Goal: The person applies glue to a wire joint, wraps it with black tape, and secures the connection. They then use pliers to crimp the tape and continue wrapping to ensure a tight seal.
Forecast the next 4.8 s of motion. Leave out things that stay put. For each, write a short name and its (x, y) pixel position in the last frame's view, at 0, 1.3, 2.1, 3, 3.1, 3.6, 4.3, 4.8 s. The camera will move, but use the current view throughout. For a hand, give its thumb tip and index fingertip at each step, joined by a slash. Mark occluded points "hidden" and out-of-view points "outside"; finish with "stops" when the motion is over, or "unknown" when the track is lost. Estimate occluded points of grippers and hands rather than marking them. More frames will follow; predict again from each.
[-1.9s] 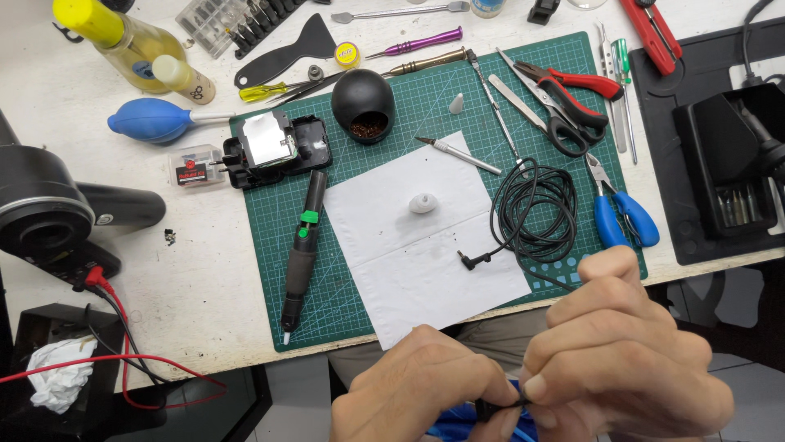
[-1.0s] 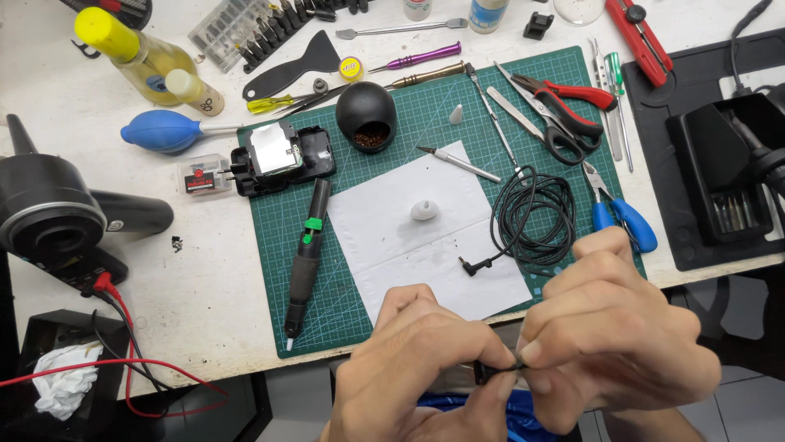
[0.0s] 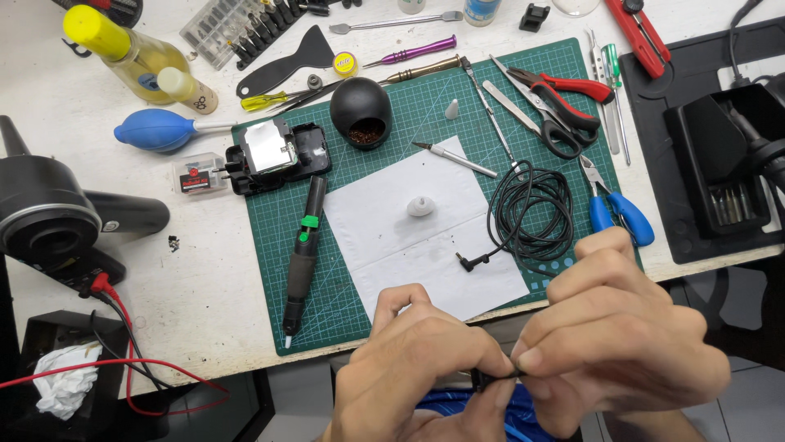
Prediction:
black power cable with strain relief: (513, 371) (516, 358) (525, 361) (493, 317) (496, 299) (486, 279) (491, 286) (500, 324)
left hand: (512, 364)/(504, 369) (524, 378)/(508, 351) (518, 384)/(508, 356) (491, 341)/(472, 311) (490, 325)/(472, 287) (485, 292)/(472, 278) (488, 304)/(480, 284) (485, 332)/(482, 318)
right hand: (529, 371)/(526, 354) (532, 338)/(530, 331) (525, 383)/(642, 303) (507, 316)/(528, 295) (521, 283)/(534, 282) (516, 279)/(519, 276) (516, 280)/(522, 271) (512, 307)/(525, 310)

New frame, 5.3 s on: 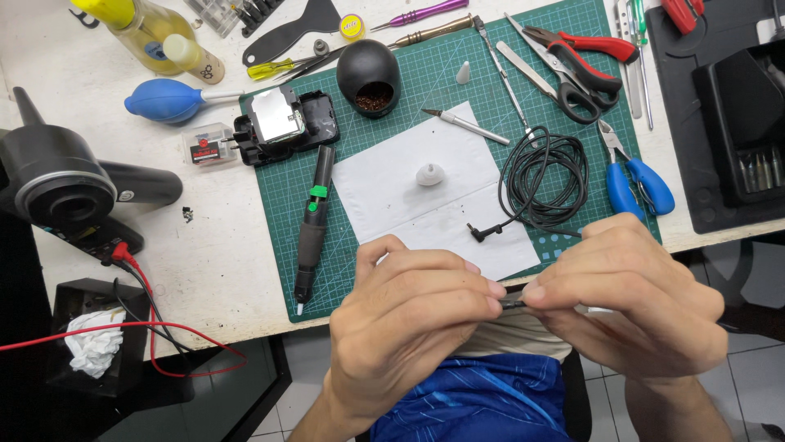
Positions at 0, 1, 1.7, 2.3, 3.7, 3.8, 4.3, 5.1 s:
black power cable with strain relief: (512, 298) (502, 263) (503, 266) (493, 273) (509, 286) (514, 288) (512, 280) (518, 274)
left hand: (489, 310)/(494, 301) (490, 265)/(483, 258) (504, 281)/(489, 259) (498, 288)/(490, 263) (506, 297)/(505, 274) (507, 300)/(507, 280) (495, 288)/(500, 270) (499, 274)/(503, 255)
right hand: (529, 291)/(540, 291) (520, 256)/(526, 255) (517, 259)/(526, 247) (521, 279)/(516, 257) (520, 283)/(526, 271) (523, 286)/(530, 277) (523, 299)/(538, 265) (517, 285)/(539, 259)

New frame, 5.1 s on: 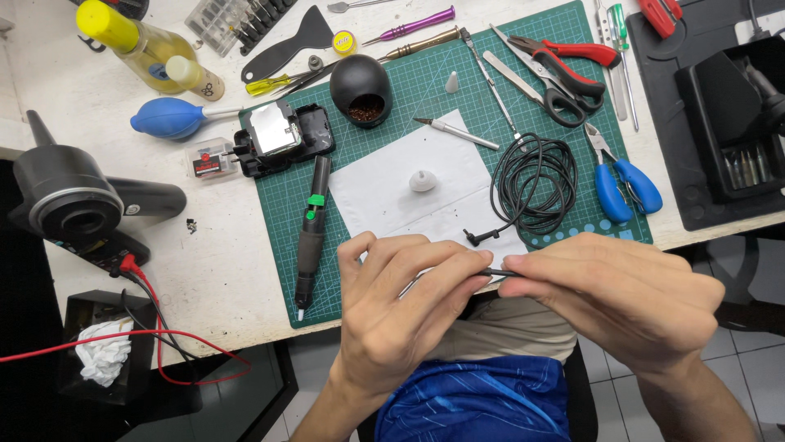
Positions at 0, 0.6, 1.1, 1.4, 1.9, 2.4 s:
black power cable with strain relief: (498, 273) (494, 273) (492, 274) (488, 276) (499, 285) (494, 316)
left hand: (480, 273)/(483, 254) (478, 278)/(479, 267) (475, 277)/(481, 261) (474, 282)/(477, 272) (484, 285)/(485, 282) (461, 299)/(454, 286)
right hand: (498, 283)/(518, 257) (493, 282)/(509, 260) (494, 284)/(508, 269) (500, 286)/(507, 272) (493, 293)/(511, 271) (532, 311)/(526, 291)

